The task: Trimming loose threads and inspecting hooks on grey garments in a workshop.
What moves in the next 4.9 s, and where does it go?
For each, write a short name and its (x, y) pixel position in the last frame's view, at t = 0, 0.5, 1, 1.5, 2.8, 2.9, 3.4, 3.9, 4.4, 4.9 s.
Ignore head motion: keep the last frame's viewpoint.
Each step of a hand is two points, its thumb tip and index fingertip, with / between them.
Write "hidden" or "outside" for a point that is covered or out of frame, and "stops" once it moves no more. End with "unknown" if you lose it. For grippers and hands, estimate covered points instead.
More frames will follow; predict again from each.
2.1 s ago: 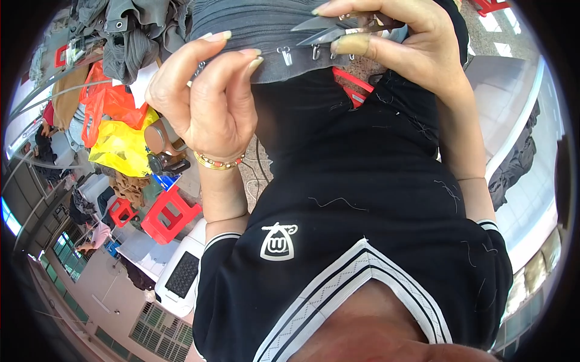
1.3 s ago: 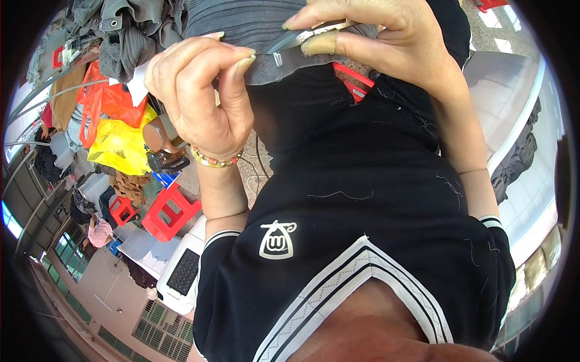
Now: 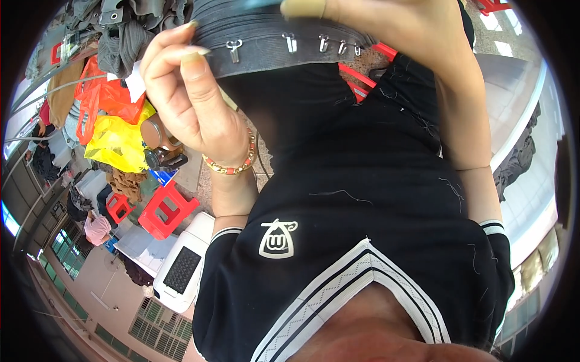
grey ribbed garment with metal hooks: (267, 32) (278, 24) (262, 17) (251, 18) (233, 23) (233, 24) (232, 18) (228, 17) (229, 18) (223, 38)
metal thread snips: (267, 3) outside outside outside (278, 24) (276, 21) (273, 23) (272, 19) (265, 20) (218, 23)
left hand: (193, 52)/(190, 42) (186, 58)/(177, 58) (200, 60)/(178, 50) (234, 39)/(217, 32) (226, 45)/(218, 44) (226, 44)/(218, 43) (214, 39)/(209, 35) (199, 48)/(203, 41) (192, 48)/(198, 40) (167, 62)/(181, 42)
right hand: (301, 4)/outside outside outside (300, 16)/outside (306, 35)/(261, 4) (305, 35)/(260, 2) (298, 31)/(269, 6) (294, 38)/(257, 2) (290, 36)/(250, 5) (237, 27)/(202, 3)

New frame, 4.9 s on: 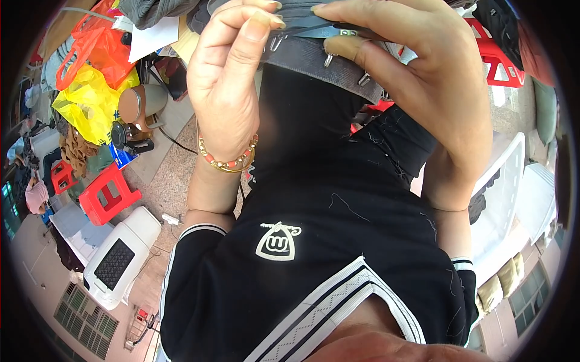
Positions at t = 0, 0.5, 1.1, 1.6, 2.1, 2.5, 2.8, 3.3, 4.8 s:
grey ribbed garment with metal hooks: (304, 41) (303, 37) (302, 34) (297, 35) (350, 42) (365, 47) (360, 42) (354, 43) (351, 42)
metal thread snips: (333, 31) (335, 28) (342, 26) (331, 28) (401, 50) (434, 68) (416, 81) (403, 80) (399, 81)
left hand: (234, 29)/(258, 19) (235, 26)/(257, 12) (233, 21)/(256, 9) (233, 23)/(257, 11) (260, 48)/(264, 50) (320, 61)/(342, 42) (337, 64)/(340, 57) (338, 111)/(325, 92) (333, 83)/(326, 72)
right hand: (346, 45)/(335, 5) (353, 44)/(345, 15) (360, 39)/(376, 32) (354, 42)/(367, 36) (395, 35)/outside (412, 80)/(416, 44) (403, 96)/(409, 55) (392, 93)/(402, 56) (391, 96)/(400, 59)

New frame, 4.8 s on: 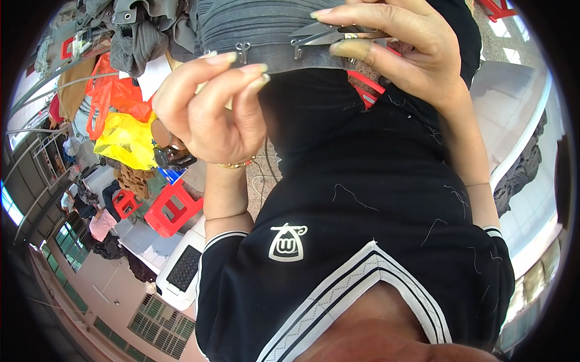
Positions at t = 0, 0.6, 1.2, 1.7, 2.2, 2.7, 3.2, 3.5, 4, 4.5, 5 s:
grey ribbed garment with metal hooks: (263, 25) (248, 24) (286, 27) (269, 24) (268, 18) (257, 21) (251, 19) (254, 14) (236, 23) (238, 24) (231, 29)
metal thread snips: (341, 33) (286, 26) hidden hidden outside (335, 10) (314, 5) (302, 9) (278, 25) (274, 27) (255, 11)
left hand: (267, 72)/(253, 66) (199, 49)/(204, 37) (202, 55)/(193, 52) (199, 64)/(194, 63) (224, 60)/(215, 46) (205, 50)/(198, 43) (214, 56)/(199, 30) (243, 52)/(229, 29) (230, 46)/(217, 41) (230, 47)/(217, 45) (181, 62)/(184, 51)
right hand: (345, 53)/(323, 10) (309, 38)/(282, 9) outside outside (296, 16)/outside (323, 49)/outside (308, 35)/outside (299, 41)/outside (296, 45)/(255, 2) (290, 37)/(260, 10) (267, 26)/outside

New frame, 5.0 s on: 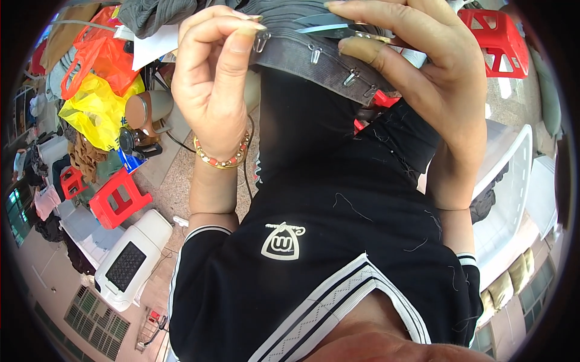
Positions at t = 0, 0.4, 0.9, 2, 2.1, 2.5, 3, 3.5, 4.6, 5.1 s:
grey ribbed garment with metal hooks: (290, 27) (286, 38) (295, 16) (345, 44) (345, 44) (337, 38) (336, 40) (326, 34) (329, 34) (345, 38)
metal thread snips: (350, 30) (311, 31) (362, 38) (443, 68) (442, 77) (391, 80) (385, 79) (381, 79) (369, 76) (379, 81)
left hand: (230, 36)/(239, 27) (232, 39)/(242, 27) (243, 44)/(246, 44) (287, 71)/(284, 49) (308, 73)/(323, 48) (311, 59)/(314, 52) (305, 68)/(313, 48) (308, 60)/(311, 55) (315, 57)/(315, 51) (329, 53)/(330, 46)
right hand: (349, 47)/(343, 3) (323, 40)/(319, 11) (302, 48)/(290, 25) (461, 109)/(483, 91) (433, 99)/(458, 68) (386, 95)/(394, 51) (383, 94)/(386, 48) (381, 94)/(382, 51) (378, 74)/(384, 60) (388, 86)/(397, 70)

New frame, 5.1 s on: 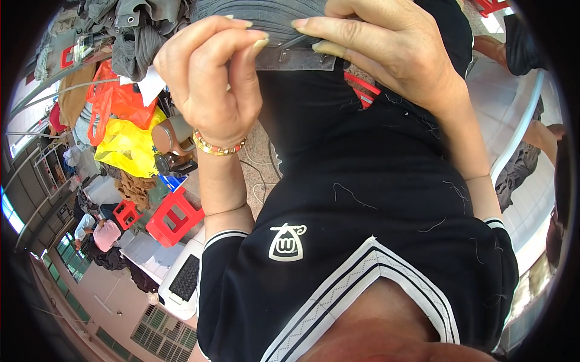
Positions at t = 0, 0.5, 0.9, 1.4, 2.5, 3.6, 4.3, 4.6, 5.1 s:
grey ribbed garment with metal hooks: (267, 16) (275, 25) (288, 19) (299, 16) (316, 23) (298, 36) (292, 13) (292, 12) (294, 1)
metal thread snips: (308, 38) (365, 13) (375, 20) (367, 41) (368, 44) (330, 23) (327, 18) (328, 17) (372, 38)
left hand: (259, 36)/(252, 31) (290, 74)/(269, 62) (286, 55)/(296, 37) (298, 43)/(299, 35) (312, 37)/(306, 30) (252, 19)/(261, 8) (262, 13)/(275, 9) (252, 15)/(261, 6) (264, 34)/(266, 14)
right hand: (327, 38)/(314, 18) (362, 33)/outside (370, 38)/outside (374, 59)/(356, 11) (379, 62)/(357, 22) (338, 40)/(313, 0) (329, 35)/(307, 1) (337, 28)/(320, 1) (357, 52)/outside

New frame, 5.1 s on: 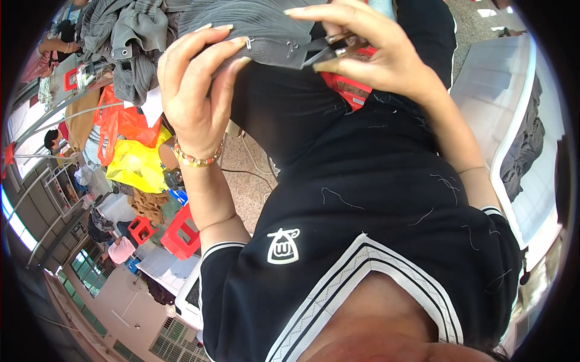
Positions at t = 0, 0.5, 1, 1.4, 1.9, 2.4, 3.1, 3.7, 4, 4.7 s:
grey ribbed garment with metal hooks: (258, 25) outside outside outside outside (254, 1) (252, 32) (254, 24) (253, 24) (263, 4)
metal thread snips: (337, 45) outside outside outside outside outside outside outside outside outside
left hand: (239, 58)/(236, 41) outside/(215, 0) outside outside outside (159, 39)/(169, 10) (217, 70)/(205, 41) (219, 52)/(211, 44) (209, 59)/(202, 56) (221, 49)/(212, 45)
right hand: (326, 61)/(292, 11) (297, 9)/outside outside outside outside outside outside outside outside outside

